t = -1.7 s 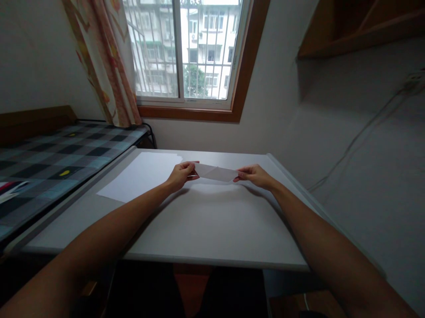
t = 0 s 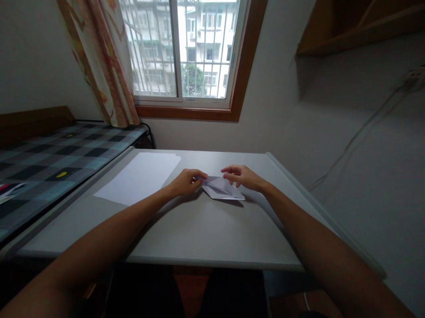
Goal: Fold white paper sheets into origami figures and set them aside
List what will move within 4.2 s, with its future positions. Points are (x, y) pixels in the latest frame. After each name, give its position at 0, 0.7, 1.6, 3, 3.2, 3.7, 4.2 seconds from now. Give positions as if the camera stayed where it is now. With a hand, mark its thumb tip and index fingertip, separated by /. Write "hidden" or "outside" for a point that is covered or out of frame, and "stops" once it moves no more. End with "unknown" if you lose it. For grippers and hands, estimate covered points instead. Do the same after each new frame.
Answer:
white paper boat: (221, 189) (216, 179) (212, 183) (202, 169) (205, 166) (257, 154) (268, 157)
left hand: (203, 181)/(210, 180) (210, 178)/(213, 170) (209, 181)/(211, 178) (199, 172)/(198, 164) (200, 169)/(202, 166) (203, 172)/(204, 171) (207, 176)/(208, 177)
right hand: (224, 175)/(221, 174) (219, 174)/(218, 171) (217, 180)/(216, 178) (215, 180)/(214, 179) (220, 174)/(218, 176) (265, 158)/(263, 159) (277, 162)/(275, 161)

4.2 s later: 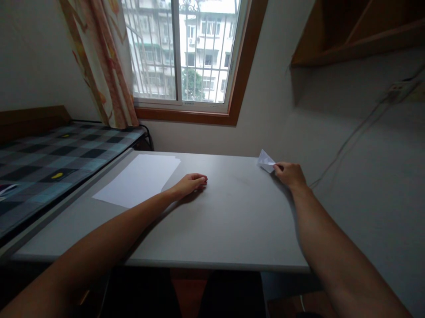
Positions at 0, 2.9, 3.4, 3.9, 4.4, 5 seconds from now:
white paper sheet: (138, 179) (204, 185) (226, 187) (228, 185) (218, 190) (219, 193)
left hand: (208, 179)/(208, 180) (216, 199)/(222, 179) (202, 193)/(204, 185) (203, 189)/(206, 186) (197, 178)/(195, 180) (206, 190)/(199, 181)

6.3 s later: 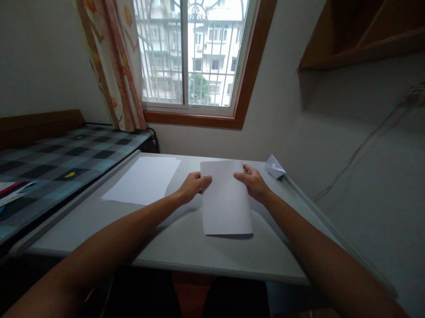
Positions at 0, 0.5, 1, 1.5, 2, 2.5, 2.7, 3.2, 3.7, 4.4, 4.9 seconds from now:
left hand: (213, 178)/(211, 182) (211, 173)/(213, 177) (212, 175)/(214, 177) (212, 176)/(210, 184) (212, 176)/(208, 186) (212, 176)/(206, 187) (211, 176)/(206, 185) (205, 171)/(203, 173) (205, 171)/(203, 177) stops
right hand: (235, 174)/(234, 167) (231, 175)/(231, 167) (231, 176)/(230, 167) (236, 167)/(234, 173) (235, 168)/(234, 173) (236, 169)/(235, 173) (237, 168)/(235, 175) (240, 166)/(238, 171) (240, 167)/(238, 171) (242, 167)/(241, 172) (242, 167)/(241, 170)

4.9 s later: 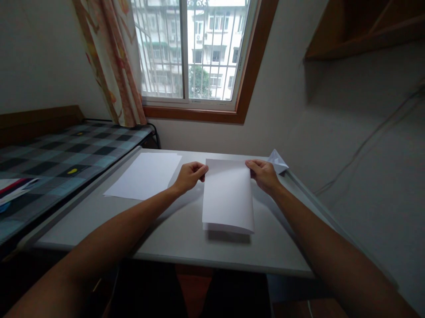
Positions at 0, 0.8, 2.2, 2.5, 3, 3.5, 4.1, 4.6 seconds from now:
white paper sheet: (228, 193) (228, 189) (226, 182) (226, 182) (227, 179) (229, 176) (225, 172) (226, 170)
left hand: (208, 167)/(206, 173) (213, 174)/(209, 180) (210, 169)/(205, 175) (210, 170)/(205, 175) (212, 172)/(209, 176) (213, 174)/(208, 181) (209, 170)/(205, 176) (210, 170)/(207, 175)
right hand: (245, 162)/(244, 165) (248, 159)/(246, 162) (243, 166)/(241, 170) (243, 165)/(241, 170) (245, 162)/(244, 166) (248, 160)/(247, 164) (241, 165)/(239, 171) (243, 164)/(241, 170)

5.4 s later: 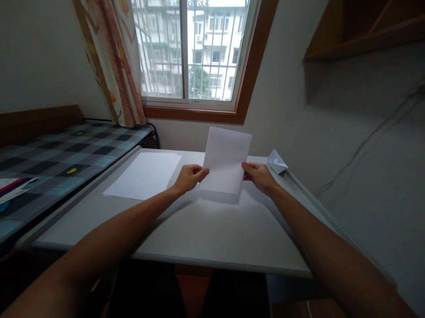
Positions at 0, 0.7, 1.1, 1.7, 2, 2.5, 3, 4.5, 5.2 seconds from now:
white paper sheet: (226, 162) (228, 160) (223, 156) (225, 156) (225, 154) (223, 151) (220, 150) (214, 214) (224, 209)
left hand: (210, 170)/(204, 178) (212, 173)/(204, 182) (209, 171)/(202, 180) (209, 171)/(204, 180) (209, 170)/(204, 179) (207, 168)/(204, 176) (206, 166)/(201, 175) (217, 192)/(219, 187) (213, 186)/(210, 189)
right hand: (242, 163)/(239, 169) (243, 163)/(241, 167) (241, 164)/(238, 171) (240, 166)/(239, 171) (241, 165)/(239, 170) (239, 167)/(240, 173) (236, 170)/(239, 177) (230, 194)/(235, 199) (229, 187)/(227, 187)

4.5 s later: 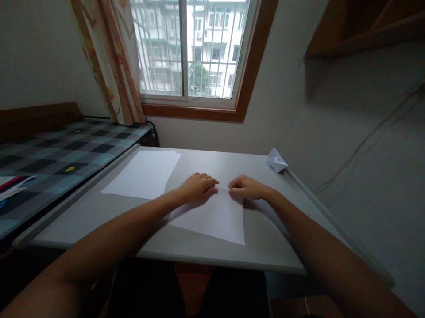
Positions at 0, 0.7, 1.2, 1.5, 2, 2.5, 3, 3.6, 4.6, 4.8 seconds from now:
white paper sheet: (214, 212) (224, 207) (228, 204) (224, 197) (227, 196) (238, 212) (239, 213) (238, 215) (229, 210) (221, 203)
left hand: (217, 190)/(219, 186) (213, 185)/(210, 187) (213, 182)/(209, 185) (207, 178)/(204, 182) (204, 177)/(203, 183) (216, 185)/(212, 192) (216, 184)/(214, 190) (217, 183)/(215, 189) (213, 174)/(206, 182) (206, 170)/(201, 176)
right hand: (230, 192)/(235, 197) (229, 185)/(227, 186) (228, 183)/(227, 185) (239, 179)/(240, 182) (244, 178)/(246, 183) (222, 185)/(219, 187) (221, 185)/(218, 188) (221, 184)/(221, 188) (224, 183)/(229, 188) (231, 182)/(233, 186)

